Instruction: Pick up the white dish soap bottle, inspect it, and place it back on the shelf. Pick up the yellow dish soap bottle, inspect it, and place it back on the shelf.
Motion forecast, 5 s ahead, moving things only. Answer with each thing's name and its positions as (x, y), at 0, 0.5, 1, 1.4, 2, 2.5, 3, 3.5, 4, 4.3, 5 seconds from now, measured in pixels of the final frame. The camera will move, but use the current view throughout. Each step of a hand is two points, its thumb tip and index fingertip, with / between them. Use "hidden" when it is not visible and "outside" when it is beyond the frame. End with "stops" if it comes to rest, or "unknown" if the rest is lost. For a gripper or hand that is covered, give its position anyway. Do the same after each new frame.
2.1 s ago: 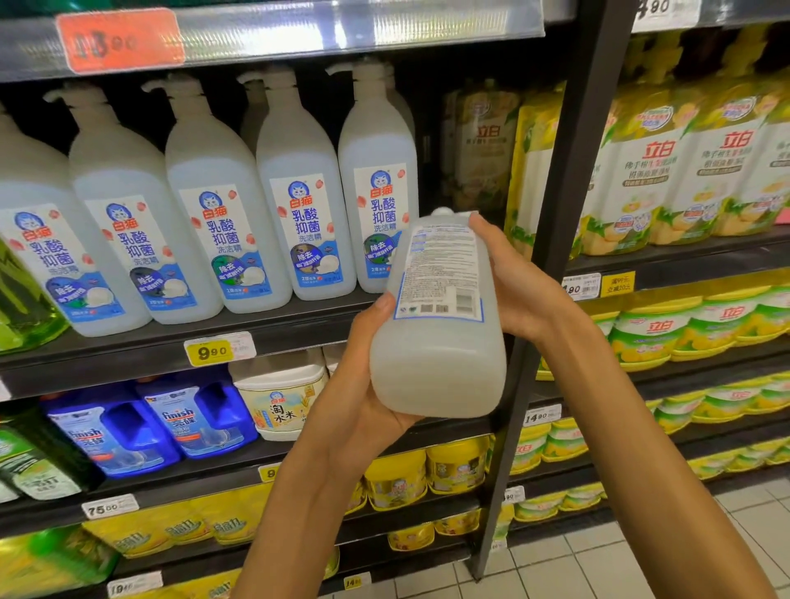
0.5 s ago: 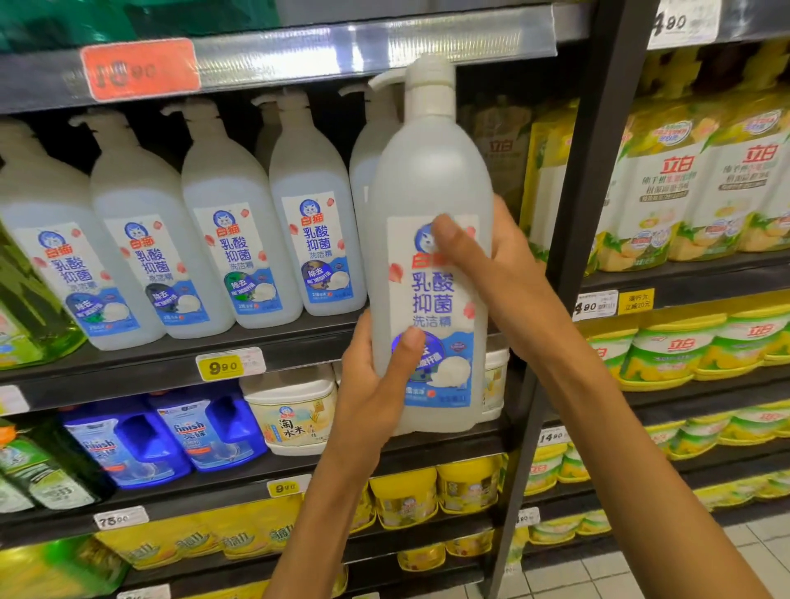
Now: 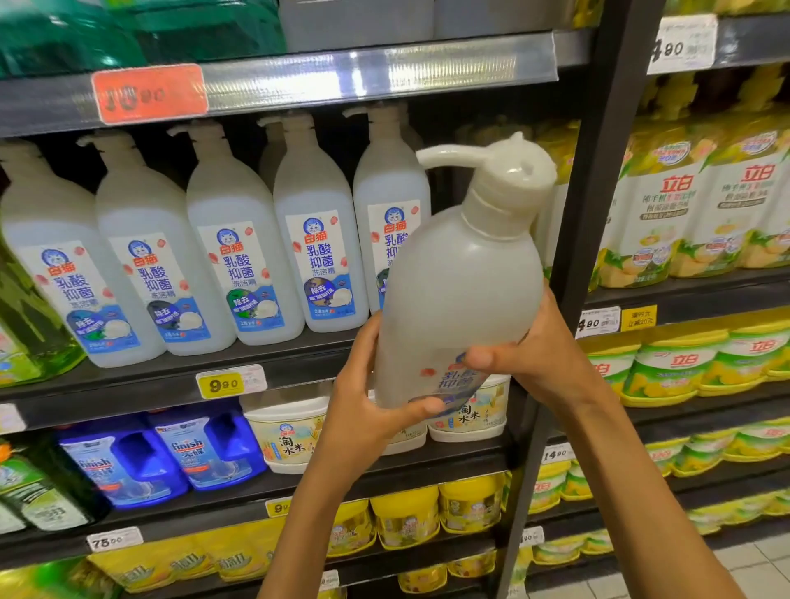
white pump dish soap bottle: (459, 290) (449, 297) (448, 308) (467, 310) (471, 316) (484, 246) (480, 225) (467, 213) stops
yellow pump dish soap bottle: (558, 204) (558, 204) (558, 204) (558, 204) (558, 204) (558, 204) (558, 204) (558, 204) (558, 204) (558, 204) (574, 211)
left hand: (448, 396)/(398, 309) (448, 410)/(398, 321) (400, 355)/(423, 347) (433, 375)/(419, 311) (420, 350)/(467, 343) (494, 325)/(461, 291) (480, 308)/(435, 280) (481, 329)/(450, 288) (515, 307)/(514, 272) (639, 265)/(600, 221) (602, 269)/(534, 261)
right hand: (454, 335)/(450, 256) (453, 333)/(459, 232) (491, 259)/(450, 248) (493, 258)/(456, 243) (506, 246)/(469, 250) (483, 206)/(510, 157) (475, 201)/(521, 155) (468, 199)/(504, 164) (616, 190)/(628, 155) (646, 132)/(648, 113) (606, 158)/(630, 159)

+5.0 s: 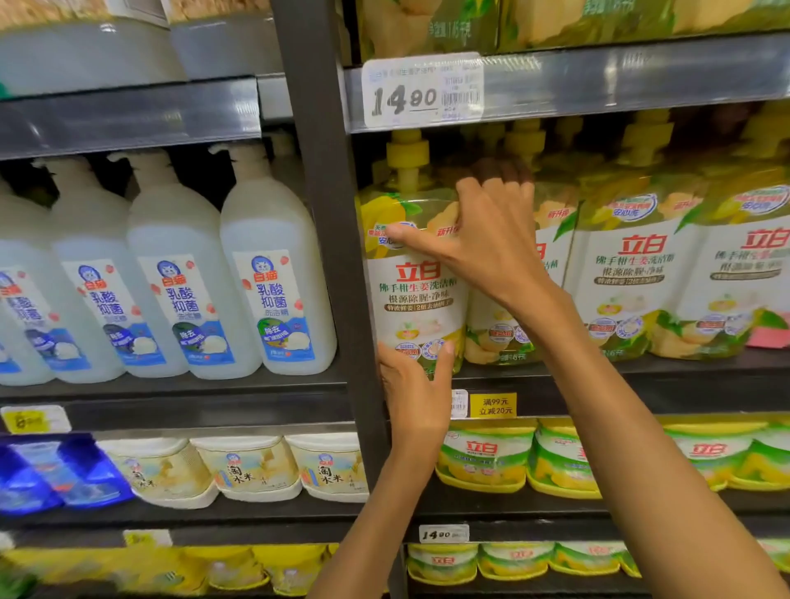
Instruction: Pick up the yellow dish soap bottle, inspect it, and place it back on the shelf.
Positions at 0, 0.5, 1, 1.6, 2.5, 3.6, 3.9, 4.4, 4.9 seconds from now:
yellow pump dish soap bottle: (413, 272) (417, 271) (432, 276) (435, 279) (468, 345) (511, 362) (487, 372) (500, 378) (488, 365)
left hand: (448, 342)/(376, 323) (450, 342)/(368, 336) (456, 363)/(387, 345) (452, 369)/(390, 372) (505, 423)/(475, 395) (488, 440)/(482, 401) (437, 419)/(476, 384) (436, 382)/(480, 362) (422, 464)/(466, 452)
right hand: (389, 222)/(456, 219) (392, 235)/(472, 217) (418, 239)/(450, 216) (402, 224)/(468, 212) (407, 280)/(443, 251) (538, 278)/(518, 242) (531, 316)/(502, 244) (511, 335)/(524, 247) (534, 310)/(521, 229)

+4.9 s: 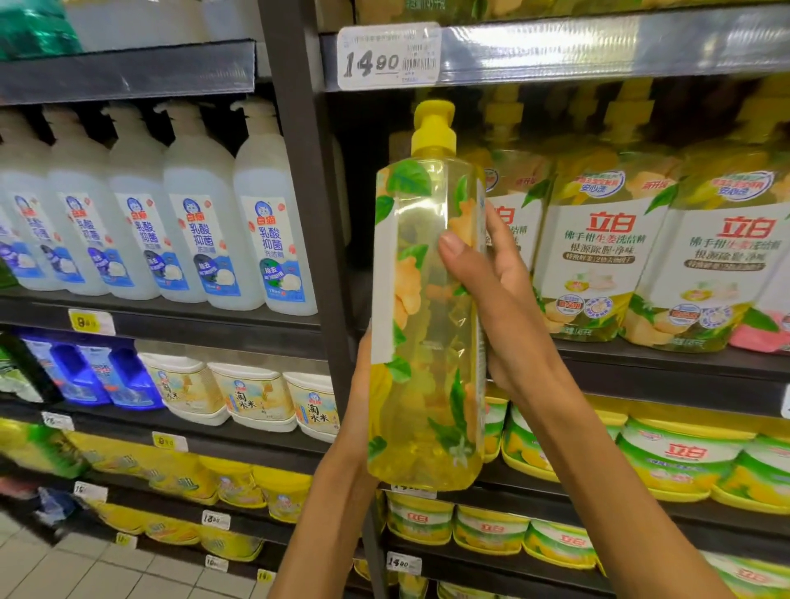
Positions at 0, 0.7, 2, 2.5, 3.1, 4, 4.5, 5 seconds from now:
yellow pump dish soap bottle: (427, 311) (435, 290) (447, 303) (442, 346) (427, 334) (422, 303) (423, 250) (424, 242)
left hand: (370, 395)/(408, 392) (402, 340)/(426, 322) (456, 401)/(422, 322) (393, 334)/(436, 339) (394, 327)/(404, 331) (405, 307)/(405, 299) (395, 256)/(401, 248) (378, 241)/(392, 240)
right hand: (433, 246)/(469, 190) (436, 268)/(455, 218) (463, 350)/(463, 271) (456, 271)/(428, 273) (453, 256)/(418, 262) (436, 249)/(436, 234) (432, 202)/(449, 188) (416, 214)/(477, 180)

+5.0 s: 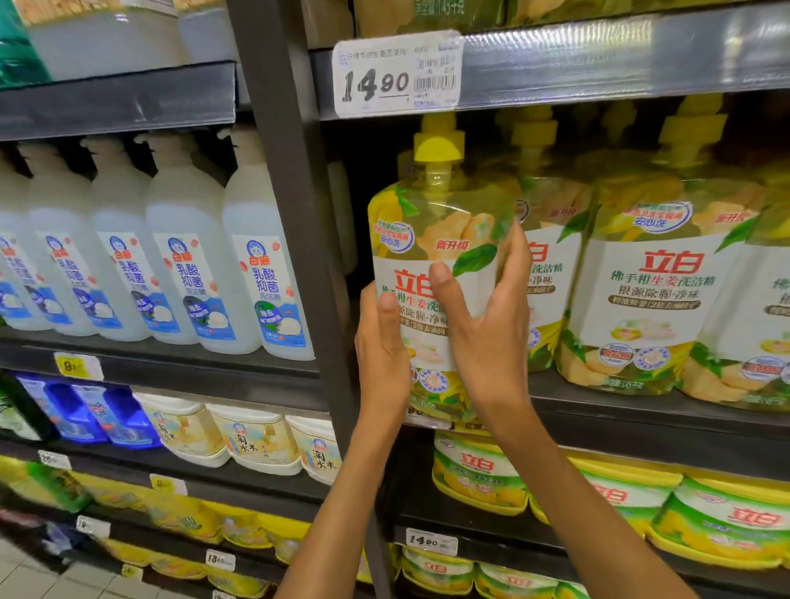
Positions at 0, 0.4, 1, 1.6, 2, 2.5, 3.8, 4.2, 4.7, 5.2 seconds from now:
yellow pump dish soap bottle: (442, 290) (436, 280) (404, 264) stops
yellow pump dish soap bottle: (543, 253) (543, 253) (543, 253) (543, 253) (521, 264) (525, 283) (516, 379) (538, 378) (556, 404) (532, 413)
left hand: (387, 288)/(404, 279) (377, 290)/(406, 284) (380, 295)/(343, 275) (395, 287)/(350, 265) (516, 311)/(476, 255) (500, 306)/(457, 264) (490, 393)/(460, 365) (459, 392)/(478, 355) (457, 404)/(527, 428) (444, 415)/(508, 393)
right hand: (433, 262)/(504, 212) (432, 311)/(509, 255) (410, 300)/(469, 243) (441, 270)/(479, 220) (477, 207)/(560, 232) (474, 226)/(588, 203) (481, 258)/(517, 222) (559, 235)/(565, 225) (640, 220)/(543, 225) (624, 240)/(562, 242)

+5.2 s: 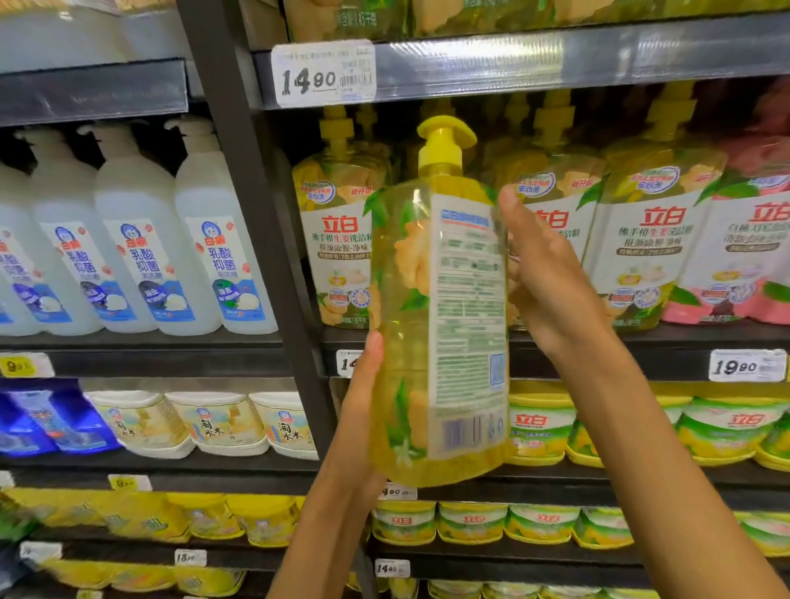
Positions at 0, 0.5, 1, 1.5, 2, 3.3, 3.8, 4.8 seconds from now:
yellow pump dish soap bottle: (441, 319) (456, 344) (457, 355) (439, 338) (466, 333) (461, 303) (466, 303) (459, 361)
left hand: (382, 335)/(433, 322) (420, 348)/(452, 336) (401, 313)/(441, 316) (373, 318)/(433, 324) (403, 329)/(450, 367) (463, 405)/(425, 335) (459, 390)/(425, 319) (409, 309)/(444, 332)
right hand: (494, 193)/(466, 205) (475, 221)/(445, 231) (476, 254)/(456, 269) (458, 221)/(439, 233) (508, 225)/(467, 227) (472, 342)/(484, 223) (489, 293)/(472, 245) (463, 271)/(436, 290)

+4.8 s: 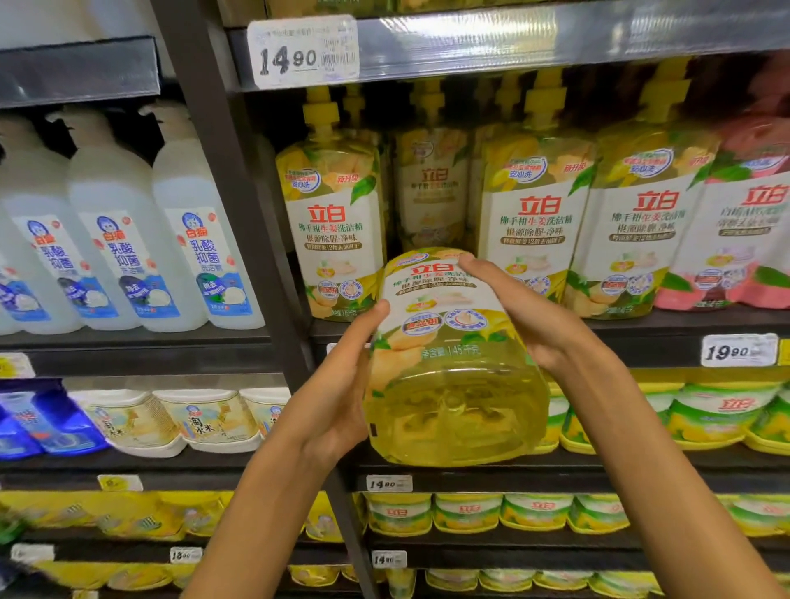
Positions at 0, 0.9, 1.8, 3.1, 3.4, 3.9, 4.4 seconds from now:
yellow pump dish soap bottle: (451, 352) (428, 246) (426, 226) (435, 212) stops
yellow pump dish soap bottle: (535, 210) (535, 210) (535, 210) (549, 208) (558, 205) (567, 224) (576, 284)
left hand: (399, 300)/(435, 322) (420, 269)/(411, 243) (424, 260)/(370, 227) (538, 243)/(474, 215) (546, 245)/(487, 215) (553, 244)/(498, 213) (560, 286)/(543, 271)
right hand: (454, 260)/(427, 280) (448, 162)/(465, 163) (451, 178)/(477, 148) (544, 160)/(586, 163) (542, 182)/(582, 133) (553, 159)/(575, 124) (590, 209)/(586, 164)

